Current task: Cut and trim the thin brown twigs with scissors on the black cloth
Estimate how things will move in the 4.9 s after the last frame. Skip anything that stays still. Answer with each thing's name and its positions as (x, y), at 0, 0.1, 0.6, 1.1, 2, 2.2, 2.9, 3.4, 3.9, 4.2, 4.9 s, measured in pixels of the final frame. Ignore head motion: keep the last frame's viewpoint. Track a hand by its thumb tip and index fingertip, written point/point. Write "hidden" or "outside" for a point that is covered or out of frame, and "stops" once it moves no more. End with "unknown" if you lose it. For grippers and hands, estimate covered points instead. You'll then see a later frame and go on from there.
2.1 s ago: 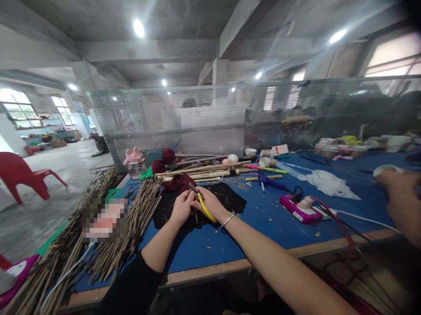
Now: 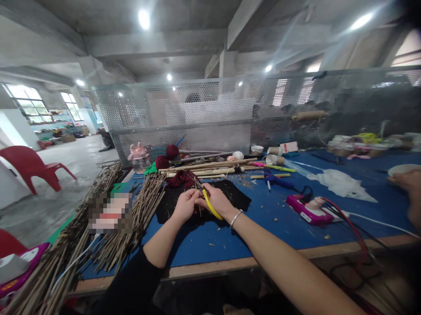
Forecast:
thin brown twig: (199, 203) (199, 203) (199, 199) (199, 201) (197, 198) (197, 196) (197, 199) (197, 195) stops
left hand: (202, 191)/(202, 198) (201, 191)/(202, 198) (200, 191)/(200, 195) (201, 191)/(202, 196) (199, 189)/(200, 191) (200, 190)/(202, 192) (198, 190)/(201, 189) (199, 190)/(202, 196) (198, 191)/(201, 190) (198, 190)/(202, 192) (200, 192)/(203, 196)

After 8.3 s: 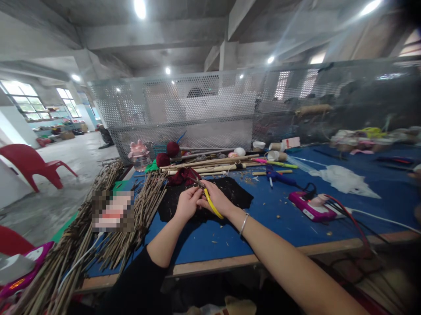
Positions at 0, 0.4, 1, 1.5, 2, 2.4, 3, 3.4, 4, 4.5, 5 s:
left hand: (204, 190)/(205, 195) (202, 189)/(204, 192) (200, 188)/(203, 191) (200, 187)/(201, 194) (201, 188)/(200, 188) (200, 188)/(202, 187) (199, 188)/(202, 190) (198, 188)/(201, 186) (198, 188)/(202, 188) (200, 189)/(203, 192) (199, 189)/(202, 185)
right hand: (195, 203)/(199, 183) (195, 199)/(199, 190) (196, 203)/(199, 186) (196, 201)/(200, 193) (197, 200)/(200, 187) stops

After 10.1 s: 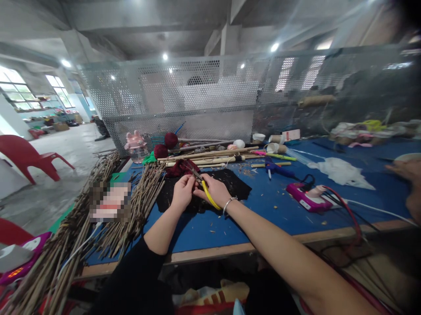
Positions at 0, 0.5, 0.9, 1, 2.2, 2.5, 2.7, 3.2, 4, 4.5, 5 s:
yellow-handled scissors: (203, 184) (203, 184) (203, 184) (203, 184) (203, 185) (203, 184) (203, 185) (202, 185) (202, 186) (216, 177) (215, 178)
left hand: (196, 177)/(197, 180) (197, 179)/(198, 181) (195, 177)/(196, 182) (195, 177)/(195, 182) (193, 177)/(194, 182) (193, 177)/(194, 181) (192, 177)/(193, 179) (195, 179)/(197, 180) (191, 178)/(193, 183) (198, 170)/(195, 174) (136, 172)/(131, 170)
right hand: (195, 191)/(199, 181) (194, 194)/(198, 179) (195, 190)/(199, 182) (196, 189)/(199, 182) (196, 190)/(198, 184) (196, 188)/(198, 185) (195, 192)/(199, 181) (194, 194)/(197, 180) (198, 189)/(200, 185) (207, 176)/(210, 170) (206, 179)/(207, 174)

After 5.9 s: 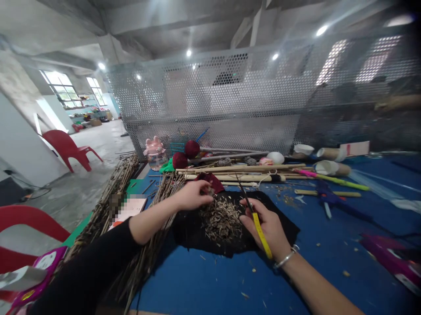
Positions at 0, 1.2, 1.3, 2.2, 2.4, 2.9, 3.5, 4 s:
yellow-handled scissors: (255, 216) (260, 206) (258, 205) (253, 207) (255, 208) (278, 203) (260, 208) (255, 220)
thin brown twig: hidden hidden hidden (182, 212) (214, 221) (264, 239) (245, 287) (239, 273)
left hand: (214, 201)/(213, 192) (154, 206)/(153, 198) (158, 207)/(157, 199) (184, 219)/(184, 213) (226, 237)/(220, 231) (276, 241)/(266, 243) (252, 232)/(257, 236) (245, 230)/(250, 241)
right hand: (240, 215)/(240, 204) (247, 204)/(247, 197) (246, 205)/(247, 198) (242, 208)/(243, 201) (244, 208)/(244, 201) (259, 204)/(259, 193) (245, 215)/(245, 203) (241, 219)/(238, 209)

